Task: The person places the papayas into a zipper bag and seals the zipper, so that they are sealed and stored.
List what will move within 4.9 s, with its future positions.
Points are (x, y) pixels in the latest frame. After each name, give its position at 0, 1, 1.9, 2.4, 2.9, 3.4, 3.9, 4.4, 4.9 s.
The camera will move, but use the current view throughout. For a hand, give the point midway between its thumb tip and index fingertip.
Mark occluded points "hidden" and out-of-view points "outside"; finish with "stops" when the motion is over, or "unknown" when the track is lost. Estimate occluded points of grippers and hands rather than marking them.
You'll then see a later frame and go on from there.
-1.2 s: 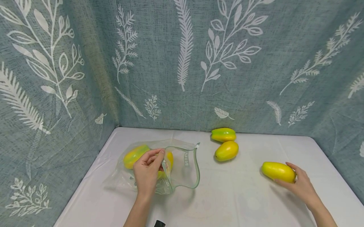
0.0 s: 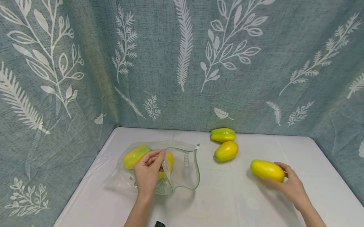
yellow papaya: (267, 171) (233, 166) (210, 165) (201, 167) (177, 166) (176, 165) stops
yellow papaya: (166, 165) (166, 165) (166, 165) (166, 165) (166, 165) (160, 175) (158, 172) stops
left hand: (158, 149) (158, 150) (159, 150) (159, 150) (157, 149) (156, 148) (153, 143) (151, 142) (150, 142)
right hand: (261, 167) (228, 162) (205, 163) (196, 164) (186, 163) (197, 162) (207, 160) (219, 155) (225, 150)

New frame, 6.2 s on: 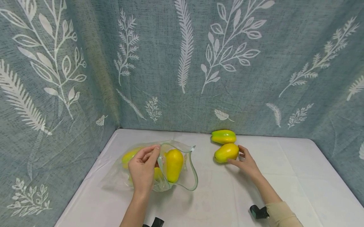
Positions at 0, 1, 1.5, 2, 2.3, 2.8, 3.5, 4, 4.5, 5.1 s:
yellow papaya: (226, 153) (225, 153) (225, 154) (225, 154) (225, 155) (224, 155) (213, 158) (198, 162) (181, 168) (173, 171)
right hand: (224, 151) (223, 150) (223, 152) (222, 153) (223, 154) (222, 154) (213, 156) (198, 160) (178, 165) (179, 164)

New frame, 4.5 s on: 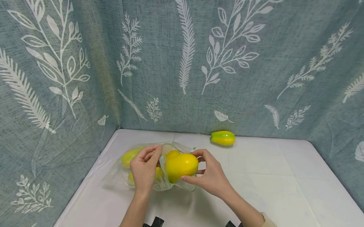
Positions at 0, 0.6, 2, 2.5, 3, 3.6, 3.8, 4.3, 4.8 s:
yellow papaya: (182, 167) (174, 167) stops
right hand: (179, 164) (180, 163) (213, 151) (220, 145) (224, 141) (222, 138) stops

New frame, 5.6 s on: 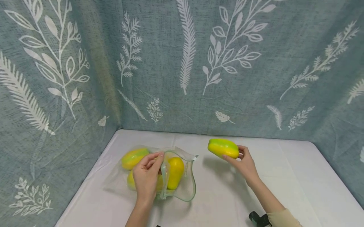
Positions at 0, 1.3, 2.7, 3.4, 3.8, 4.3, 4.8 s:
clear zipper bag: (155, 173) (154, 171) (154, 170) (154, 170) (154, 170) (159, 173) (167, 173)
yellow papaya: (175, 173) (175, 173) (175, 173) (175, 173) (175, 173) (173, 163) (177, 161)
yellow-green papaya: (224, 149) (197, 166) (180, 179) (180, 179) (180, 179) (182, 183) (185, 187)
yellow-green papaya: (135, 158) (135, 158) (135, 158) (135, 158) (135, 158) (137, 159) (142, 159)
yellow papaya: (132, 180) (132, 180) (132, 180) (132, 180) (132, 180) (133, 181) (141, 179)
left hand: (157, 152) (158, 148) (156, 144) (156, 146) (158, 147) (164, 154) (175, 161)
right hand: (222, 150) (195, 164) (186, 162) (183, 162) (185, 162) (190, 153) (197, 148)

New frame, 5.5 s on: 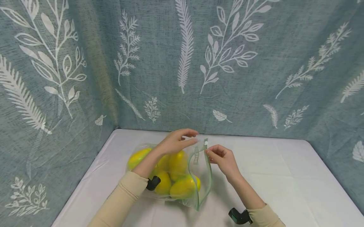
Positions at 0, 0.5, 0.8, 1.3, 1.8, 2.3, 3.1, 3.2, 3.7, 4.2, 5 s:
left hand: (190, 137) (197, 142) (196, 142) (197, 143) (198, 142) (196, 141) (195, 138) (195, 138) (193, 138) (191, 135) (188, 135)
right hand: (198, 150) (199, 152) (200, 151) (199, 146) (200, 149) (199, 154) (199, 166) (199, 167) (199, 175) (200, 183) (200, 203)

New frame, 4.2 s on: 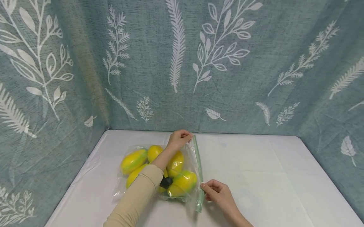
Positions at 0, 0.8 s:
right hand: (194, 183) (195, 203)

